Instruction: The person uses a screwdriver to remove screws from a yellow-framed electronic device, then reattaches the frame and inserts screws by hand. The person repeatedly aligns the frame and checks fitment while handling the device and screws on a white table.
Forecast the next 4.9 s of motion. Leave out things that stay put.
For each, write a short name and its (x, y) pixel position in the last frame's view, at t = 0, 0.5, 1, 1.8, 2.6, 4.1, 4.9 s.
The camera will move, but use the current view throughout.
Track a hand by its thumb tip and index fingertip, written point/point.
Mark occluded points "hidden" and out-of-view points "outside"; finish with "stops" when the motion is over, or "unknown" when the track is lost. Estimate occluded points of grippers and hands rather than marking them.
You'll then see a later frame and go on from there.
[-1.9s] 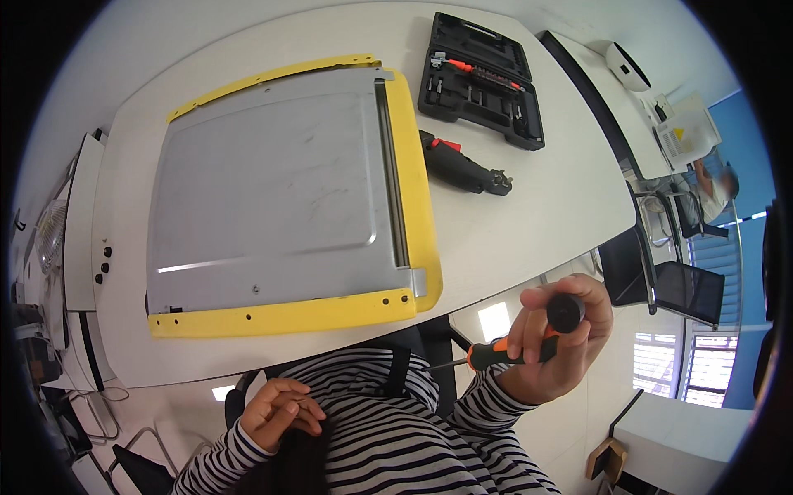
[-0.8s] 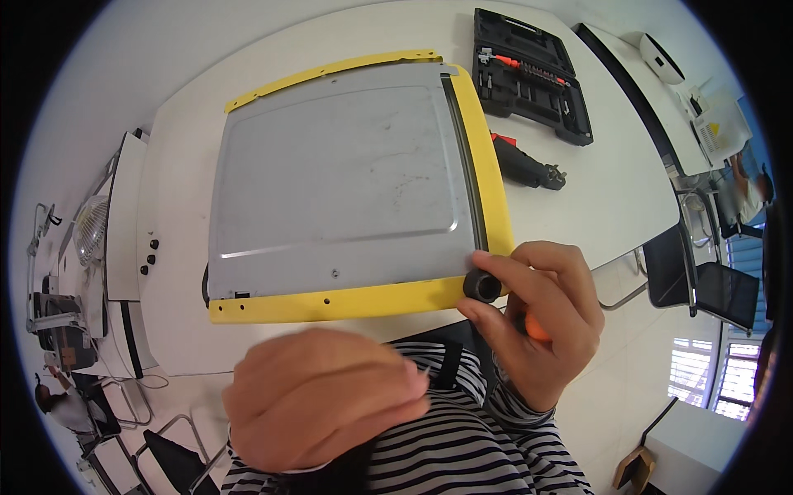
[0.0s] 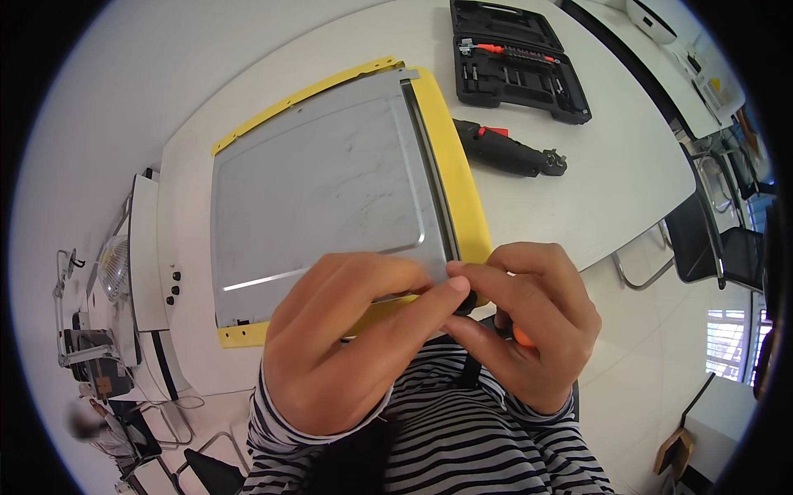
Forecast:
small metal screw: hidden hidden (459, 303) hidden hidden hidden (443, 290)
left hand: (427, 317)/(449, 280) (423, 328)/(449, 302) (430, 327)/(454, 311) (451, 310)/(467, 289) (434, 320)/(461, 288) (438, 297)/(442, 291) (432, 300)/(427, 292)
right hand: (444, 314)/(471, 267) (445, 316)/(469, 270) (445, 312)/(466, 271) (450, 314)/(469, 267) (443, 316)/(468, 266) (442, 323)/(467, 268) (443, 336)/(468, 268)

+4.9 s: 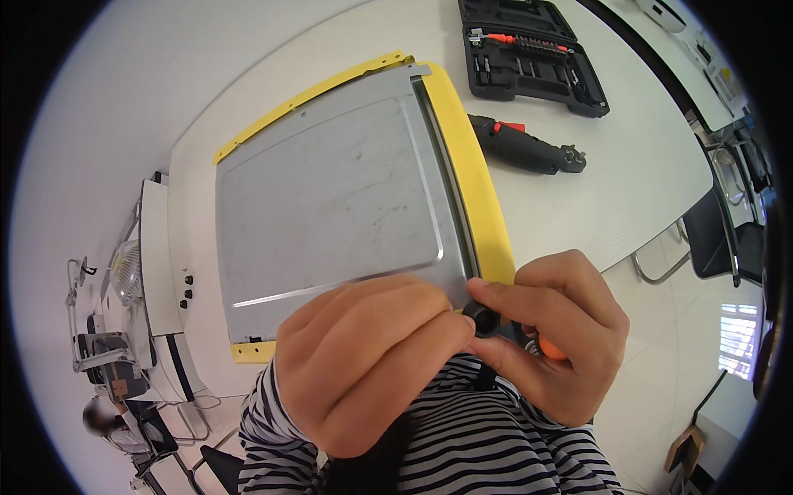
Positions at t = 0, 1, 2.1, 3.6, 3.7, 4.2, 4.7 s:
yellow and gray appliance: (353, 207) (353, 207) (353, 207) (353, 207) (353, 207) (350, 209) (281, 231)
orange and dark gray screwdriver: (548, 346) hidden hidden (582, 217) stops
round black rubber foot: (482, 318) hidden (368, 366) hidden hidden hidden hidden
small metal screw: (460, 311) hidden (268, 314) hidden hidden hidden hidden
left hand: (448, 317)/(444, 314) (292, 370)/(282, 372) (285, 338)/(272, 324) (299, 349)/(245, 288) (301, 349)/(255, 280) (301, 356)/(257, 284) (308, 352)/(256, 261)
right hand: (460, 353)/(487, 283) (528, 242)/(534, 224) (379, 371)/(370, 357) (559, 260)/(545, 239) (556, 259)/(538, 237) (536, 271)/(542, 239) (453, 363)/(482, 205)

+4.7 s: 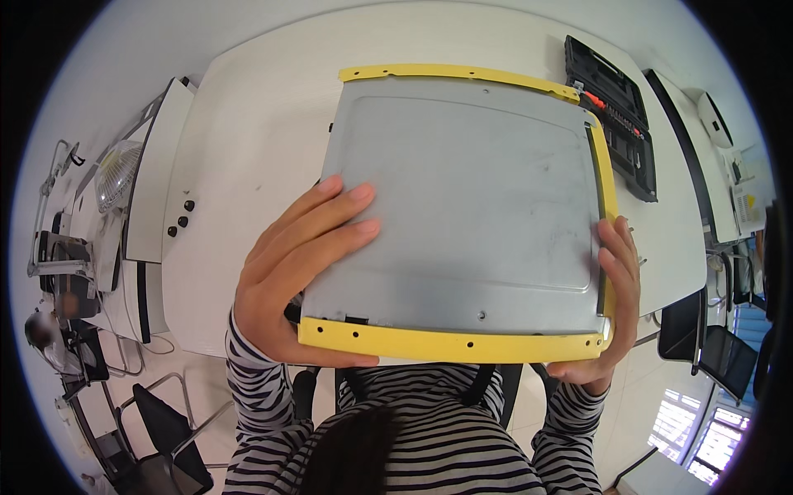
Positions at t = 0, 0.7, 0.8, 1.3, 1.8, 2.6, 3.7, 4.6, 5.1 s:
yellow and gray appliance: (463, 208) (461, 199) (458, 203) (449, 206) (374, 201) (375, 202) (504, 204) (502, 214) (485, 197)
left hand: (383, 344)/(367, 222) (391, 347)/(364, 233) (388, 347)/(362, 231) (351, 350)/(371, 226) (352, 331)/(368, 246) (351, 336)/(370, 247) (551, 358)/(571, 277) (542, 360)/(571, 314) (528, 352)/(574, 294)
right hand: (530, 378)/(599, 253) (540, 374)/(588, 264) (538, 367)/(589, 261) (364, 374)/(384, 323) (357, 346)/(359, 316) (360, 346)/(364, 325) (555, 351)/(586, 294) (577, 353)/(586, 296) (553, 339)/(586, 269)

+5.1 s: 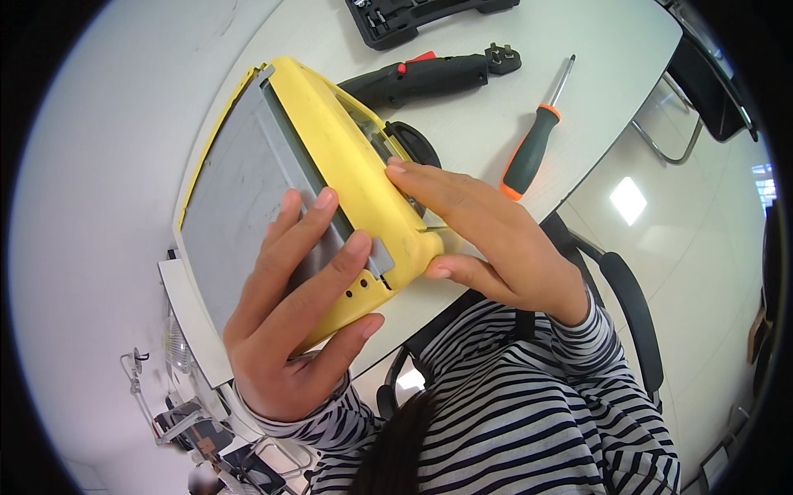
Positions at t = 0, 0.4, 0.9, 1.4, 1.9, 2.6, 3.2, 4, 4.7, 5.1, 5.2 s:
yellow and gray appliance: (291, 204) (290, 206) (293, 217) (300, 217) (305, 223) (301, 226) (288, 220) stops
small metal screw: hidden hidden hidden hidden hidden hidden (278, 341) (238, 373) (289, 328) (370, 261) hidden
left hand: (369, 316)/(350, 236) (370, 312)/(360, 239) (387, 300)/(364, 220) (407, 305)/(367, 249) (416, 299)/(377, 239) (409, 294)/(365, 240) (306, 352)/(290, 346) (241, 380)/(232, 375) (373, 276)/(355, 274) (368, 280)/(354, 278) (374, 284)/(359, 280)
right hand: (425, 273)/(404, 171) (418, 268)/(403, 174) (431, 267)/(409, 180) (441, 271)/(430, 180) (447, 262)/(441, 174) (468, 238)/(461, 165) outside unknown

